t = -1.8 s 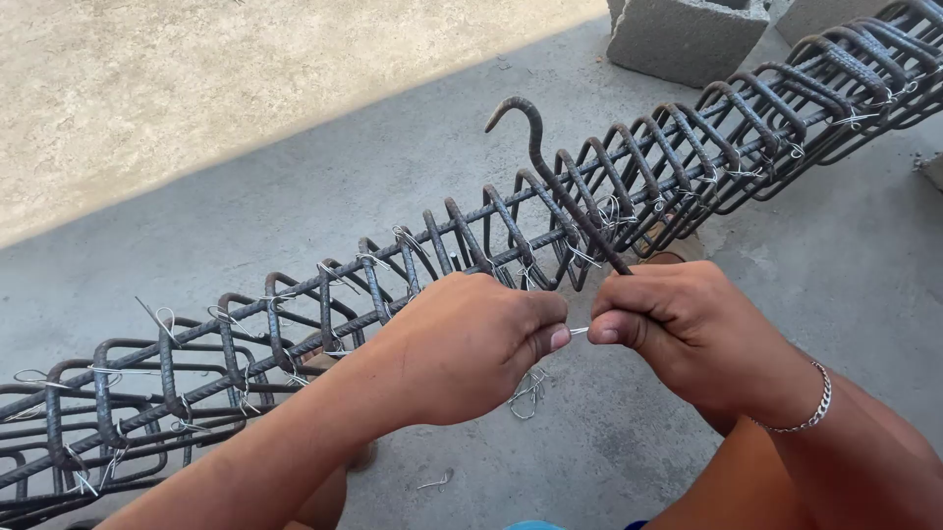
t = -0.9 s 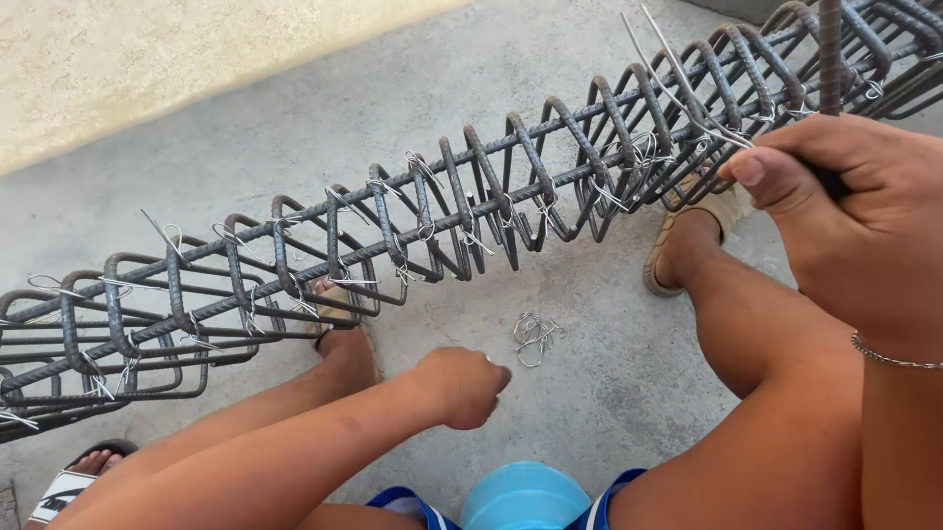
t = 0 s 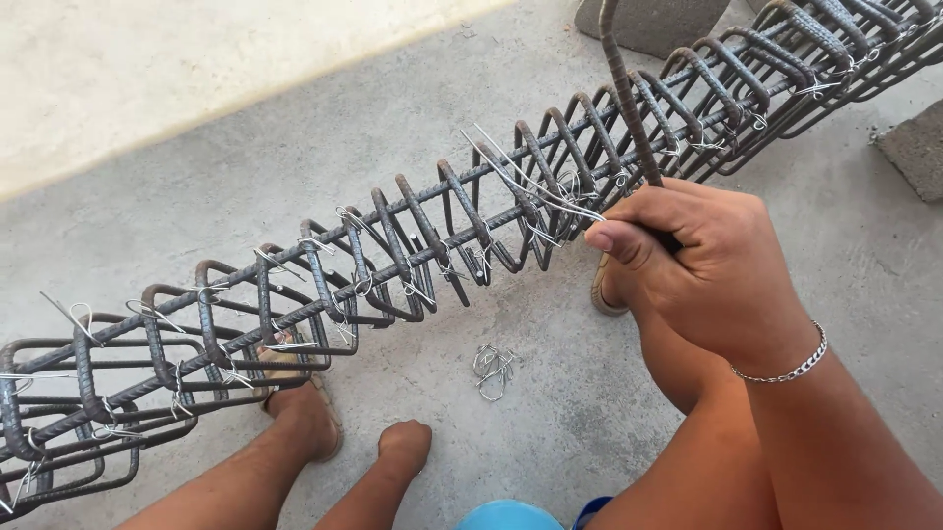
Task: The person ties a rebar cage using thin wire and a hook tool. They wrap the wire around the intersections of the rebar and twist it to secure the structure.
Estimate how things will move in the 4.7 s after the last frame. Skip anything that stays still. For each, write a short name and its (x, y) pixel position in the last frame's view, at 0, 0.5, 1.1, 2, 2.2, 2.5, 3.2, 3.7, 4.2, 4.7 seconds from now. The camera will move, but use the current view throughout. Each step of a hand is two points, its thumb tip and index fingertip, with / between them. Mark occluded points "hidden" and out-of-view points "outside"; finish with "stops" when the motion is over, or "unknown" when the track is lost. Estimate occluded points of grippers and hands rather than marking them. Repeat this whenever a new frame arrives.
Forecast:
rebar hook tool: (641, 144) (576, 183) (532, 242) (553, 224) (587, 219) (561, 211) (542, 242) (546, 240) (570, 243) (539, 240)
looped tie wire: (553, 200) (522, 239) (518, 323) (508, 324) (517, 298) (537, 310) (566, 340) (585, 321) (599, 334) (590, 310)
left hand: (413, 445)/(415, 447) (516, 440)/(516, 396) (459, 352)/(486, 281) (471, 332)/(473, 350) (468, 323)/(488, 346) (501, 333)/(513, 348) (537, 357)/(542, 385) (532, 363)/(550, 392) (539, 405)/(550, 410) (534, 368)/(559, 364)
right hand: (590, 239)/(600, 239) (553, 275)/(569, 270) (543, 339)/(554, 331) (576, 307)/(583, 325) (593, 279)/(578, 306) (570, 273)/(564, 318) (559, 374)/(578, 362) (563, 331)/(572, 358) (562, 340)/(572, 371) (551, 305)/(579, 357)

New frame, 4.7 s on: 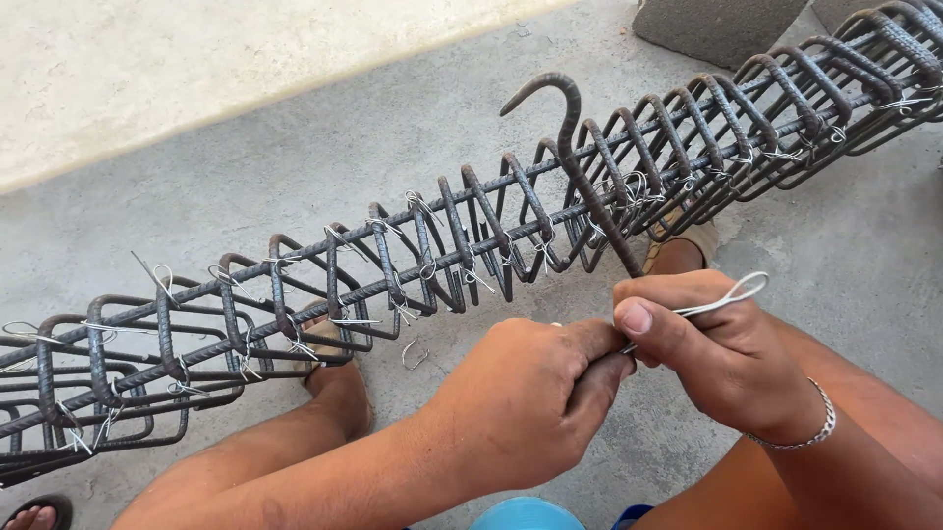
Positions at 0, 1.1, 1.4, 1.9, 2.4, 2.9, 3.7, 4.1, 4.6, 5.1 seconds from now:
rebar hook tool: (619, 243) (632, 346) (644, 368) (617, 329) (734, 210) (652, 214) (560, 345) (580, 353) (525, 357) (579, 256)
looped tie wire: (670, 317) (719, 452) (725, 468) (710, 444) (757, 328) (705, 323) (648, 416) (652, 413) (656, 409) (607, 358)
small curved wire scrap: (413, 355) (413, 355) (413, 355) (413, 355) (408, 357) (509, 371) hidden hidden hidden hidden
left hand: (610, 370)/(633, 369) (609, 461)/(629, 446) (607, 449)/(607, 439) (581, 429)/(582, 434) (409, 399)/(422, 374) (509, 412)/(514, 383) (600, 423)/(620, 473) (596, 423)/(606, 435) (553, 425)/(541, 442) (567, 373)/(564, 396)
right hand: (628, 309)/(652, 363) (671, 448)/(683, 474) (666, 483)/(701, 483) (616, 420)/(645, 437) (687, 306)/(701, 332) (638, 310)/(660, 333) (625, 424)/(645, 474) (638, 433)/(680, 439) (571, 417)/(588, 341) (621, 300)/(640, 371)

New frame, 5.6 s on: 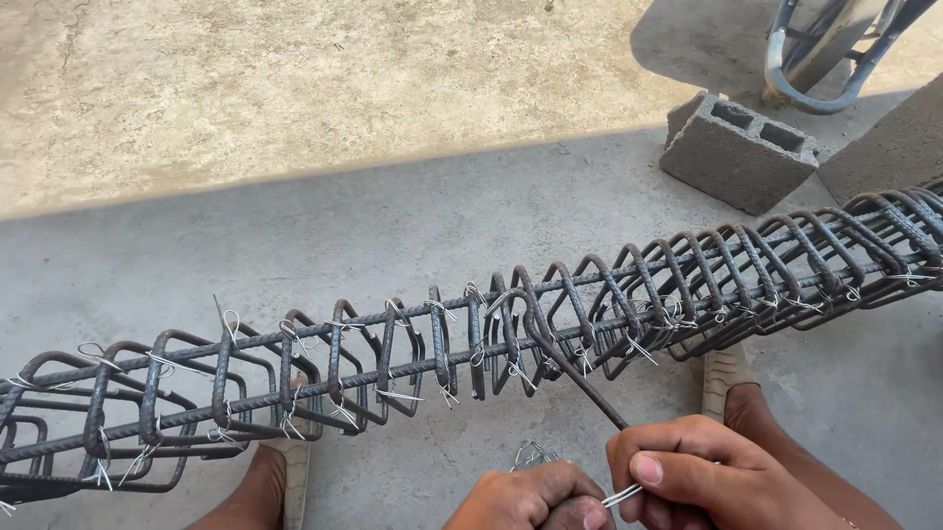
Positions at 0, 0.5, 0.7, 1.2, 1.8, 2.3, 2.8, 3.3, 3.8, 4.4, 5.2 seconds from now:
rebar hook tool: (597, 397) (666, 374) (666, 372) (661, 362) (643, 362) (661, 358) (638, 360) (632, 368) (636, 380) (606, 402) (574, 403)
looped tie wire: (625, 495) (612, 473) (597, 455) (614, 484) (629, 490) (624, 473) (619, 459) (630, 463) (643, 467) (624, 501) (543, 464)
left hand: (595, 504)/(589, 520) (567, 491)/(569, 513) (564, 483)/(564, 502) (600, 506)/(618, 508) (615, 522)/(627, 512) (602, 515)/(620, 514) (597, 505)/(630, 487) (606, 515)/(632, 465) (602, 495)/(605, 481) (566, 456)/(570, 454) (516, 469)/(497, 470)
right hand: (639, 460)/(646, 511) (692, 448)/(652, 486) (666, 458)/(636, 452) (655, 437)/(624, 460) (677, 414)/(625, 464) (676, 398)/(635, 430) (656, 399)/(621, 440) (662, 408)/(621, 449) (676, 418)/(629, 468) (694, 470)/(636, 508) (591, 452)/(573, 500)

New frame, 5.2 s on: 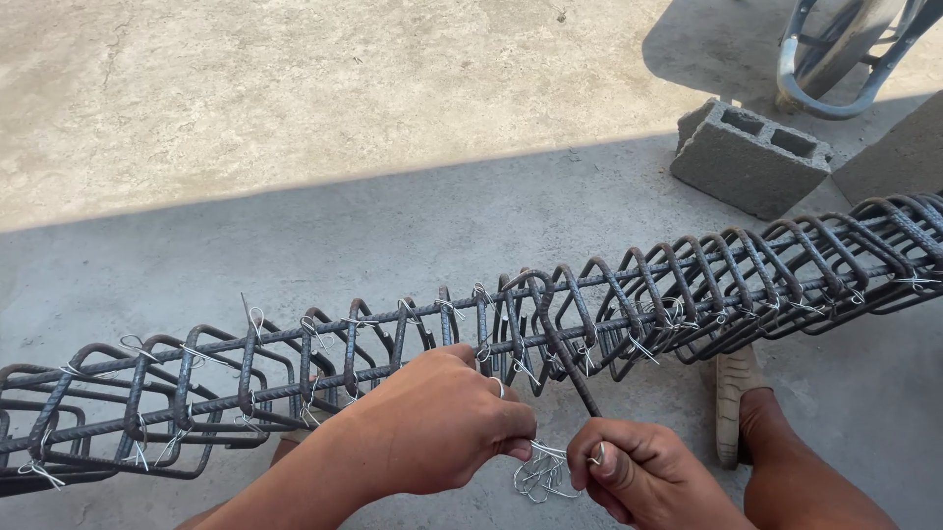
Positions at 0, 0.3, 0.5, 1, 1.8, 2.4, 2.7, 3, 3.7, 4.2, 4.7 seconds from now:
rebar hook tool: (585, 395) (576, 394) (566, 393) (548, 392) (667, 351) (692, 342) (693, 340) (683, 344) (635, 346) (612, 347) (587, 367)
looped tie wire: (553, 450) (547, 447) (543, 437) (528, 378) (476, 265) hidden hidden hidden hidden hidden (503, 270)
left hand: (525, 453)/(508, 454) (494, 441)/(506, 450) (505, 416)/(497, 423) (546, 432)/(529, 437) (453, 260)/(451, 264) (470, 254)/(468, 272) (484, 263)/(479, 271) (494, 280)/(489, 284) (505, 275)/(488, 288) (504, 260)/(494, 271) (502, 255)/(493, 265)
right hand: (600, 442)/(583, 489) (589, 439)/(576, 487) (577, 432)/(567, 479) (554, 433)/(544, 469) (645, 387)/(640, 302) (667, 373)/(669, 283) (663, 378)/(670, 285) (649, 392)/(649, 297) (612, 410)/(613, 312) (620, 395)/(597, 335) (592, 378)/(560, 353)

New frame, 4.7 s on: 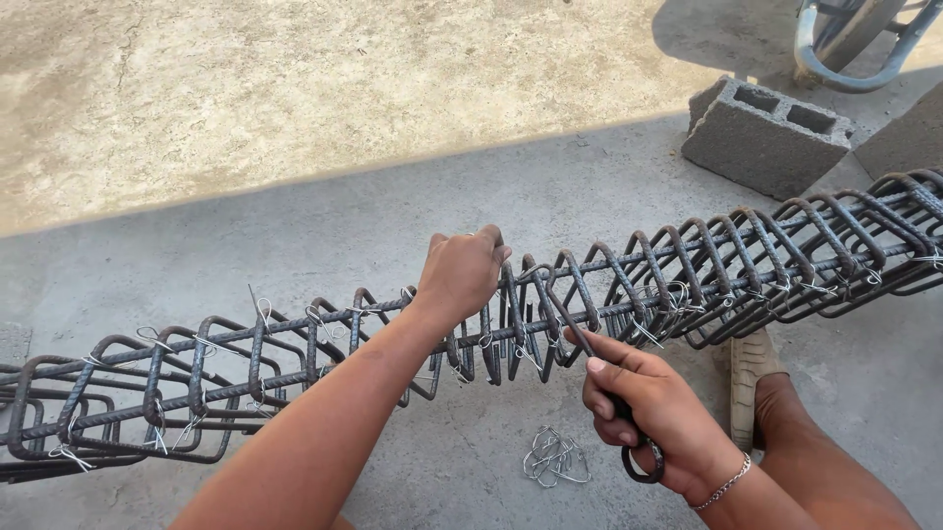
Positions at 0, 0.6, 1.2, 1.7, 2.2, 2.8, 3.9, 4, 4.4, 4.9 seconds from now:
rebar hook tool: (589, 353) (571, 362) (561, 363) (537, 368) (519, 346) (500, 354) (509, 359) (517, 358) (534, 350) (548, 329)
looped tie wire: (505, 259) hidden hidden hidden hidden hidden hidden hidden (521, 272) (522, 273)
left hand: (504, 244)/(496, 255) (506, 245)/(496, 256) (508, 252)/(500, 261) (509, 233)/(498, 276) (572, 246)/(515, 287) (601, 260)/(570, 229) (517, 271)/(550, 246) (514, 259)/(537, 236) (517, 260)/(527, 258) (522, 256)/(527, 261)
right hand: (594, 364)/(562, 341) (571, 373)/(547, 347) (550, 382)/(536, 341) (527, 392)/(523, 347) (516, 398)/(528, 345) (503, 388)/(522, 336) (504, 380)/(512, 326) (509, 386)/(526, 330) (534, 378)/(531, 326) (558, 359)/(551, 313)

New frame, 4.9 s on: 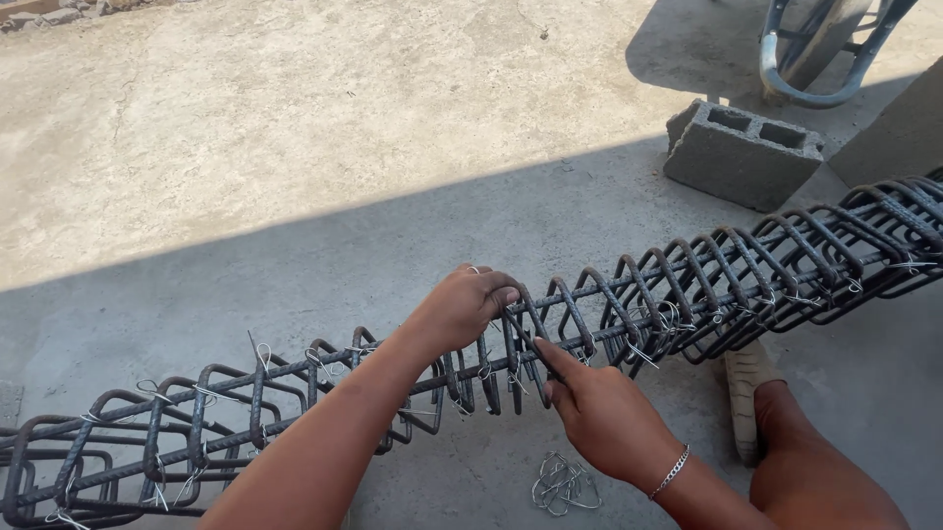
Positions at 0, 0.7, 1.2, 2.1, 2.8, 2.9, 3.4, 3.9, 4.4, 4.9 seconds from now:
rebar hook tool: (542, 361) (645, 299) (658, 319) (715, 367) (655, 385) (656, 381) (648, 394) (675, 391) (636, 424) (623, 450)
bent tie wire: hidden hidden (543, 483) (617, 508) (596, 414) (598, 409) (620, 423) (618, 408) (602, 421) (603, 473)
left hand: (512, 290)/(517, 294) (589, 516)/(593, 515) (525, 513)/(532, 508) (610, 481)/(615, 477) (578, 409)/(604, 442) (581, 404)/(606, 427) (603, 445)/(600, 474) (582, 422)/(594, 431) (566, 432)/(572, 448) (576, 481)/(588, 494)
right hand: (555, 391)/(544, 344) (658, 353)/(651, 291) (667, 367)/(659, 301) (662, 423)/(635, 398) (638, 421)/(634, 420) (641, 420)/(630, 405) (644, 421)/(638, 429) (663, 426)/(649, 428) (632, 445)/(623, 469) (619, 469)/(608, 508)

